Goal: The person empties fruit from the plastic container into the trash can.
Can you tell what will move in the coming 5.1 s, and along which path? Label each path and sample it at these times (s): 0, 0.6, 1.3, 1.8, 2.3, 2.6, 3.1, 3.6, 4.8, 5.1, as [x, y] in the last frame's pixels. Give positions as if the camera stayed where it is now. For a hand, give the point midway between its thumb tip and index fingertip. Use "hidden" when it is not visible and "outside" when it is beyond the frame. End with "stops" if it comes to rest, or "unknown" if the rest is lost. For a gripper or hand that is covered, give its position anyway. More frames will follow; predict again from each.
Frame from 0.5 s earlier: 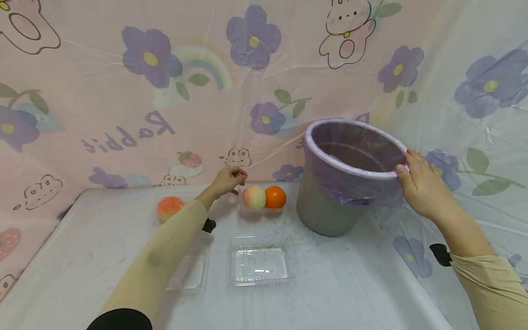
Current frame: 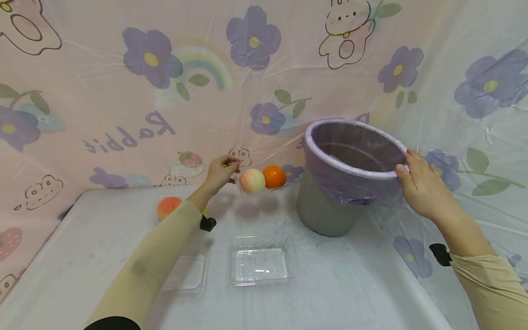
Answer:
clear plastic container: [263, 182] [263, 159] [270, 132] [295, 117] [338, 118] [349, 127] [357, 134] [349, 132] [288, 133] [273, 151]
pale speckled peach: [252, 182] [252, 159] [258, 131] [283, 118] [324, 117] [339, 127] [348, 136] hidden hidden hidden
orange: [274, 177] [273, 153] [283, 125] [310, 112] [350, 110] [361, 119] [366, 129] hidden hidden hidden
left hand: [241, 162] [235, 140] [240, 107] [265, 91] [309, 86] [330, 95] [354, 110] [351, 106] [255, 121] [240, 141]

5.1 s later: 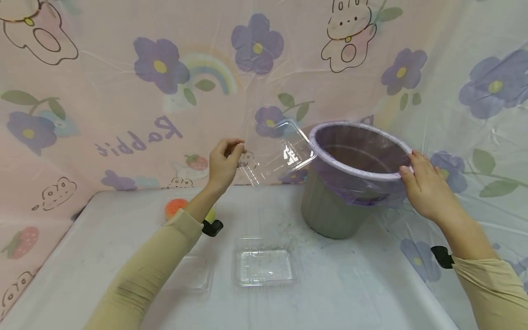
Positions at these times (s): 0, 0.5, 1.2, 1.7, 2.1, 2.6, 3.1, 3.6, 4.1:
clear plastic container: [276, 153] [268, 188] [263, 213] [258, 219] stops
left hand: [245, 143] [248, 171] [250, 190] [243, 197] [242, 198] [237, 188] [203, 176] [174, 185] [172, 195]

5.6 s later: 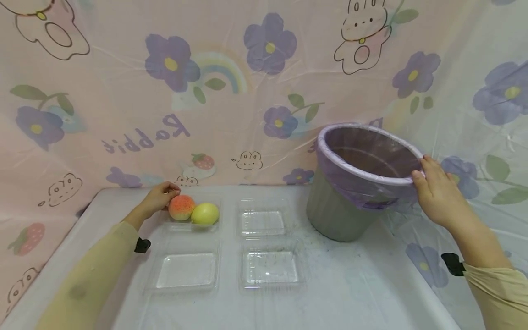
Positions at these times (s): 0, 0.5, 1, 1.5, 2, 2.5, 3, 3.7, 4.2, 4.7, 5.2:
clear plastic container: [193, 216] [196, 210] [204, 194] [218, 179] [240, 158] [272, 135] [313, 117] [354, 123] [370, 140] stops
red peach: [182, 208] [183, 204] [191, 190] [205, 176] [225, 153] [255, 129] [296, 111] [341, 114] [360, 132] [362, 141] [368, 141]
yellow lemon: [205, 214] [208, 209] [219, 191] [235, 176] [257, 155] [289, 134] [330, 114] [366, 119] [381, 135] [382, 138] [387, 138]
left hand: [179, 192] [179, 187] [183, 174] [193, 160] [214, 136] [242, 111] [280, 93] [325, 93] [353, 104] [364, 103] [379, 104]

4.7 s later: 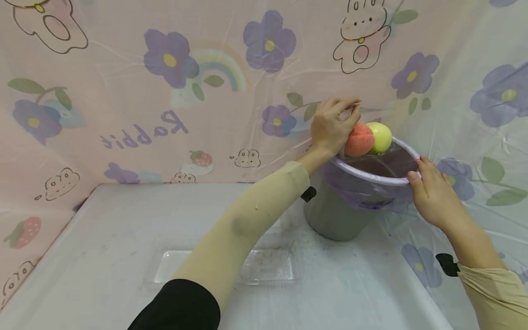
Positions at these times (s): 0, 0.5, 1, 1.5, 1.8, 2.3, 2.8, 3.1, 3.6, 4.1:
clear plastic container: [368, 140] [372, 139] [369, 129] [366, 125] [355, 125] [329, 124] [274, 137] [240, 154] [211, 176] [198, 191]
left hand: [362, 102] [377, 104] [372, 95] [352, 96] [333, 97] [291, 98] [240, 114] [217, 131] [194, 156] [178, 169]

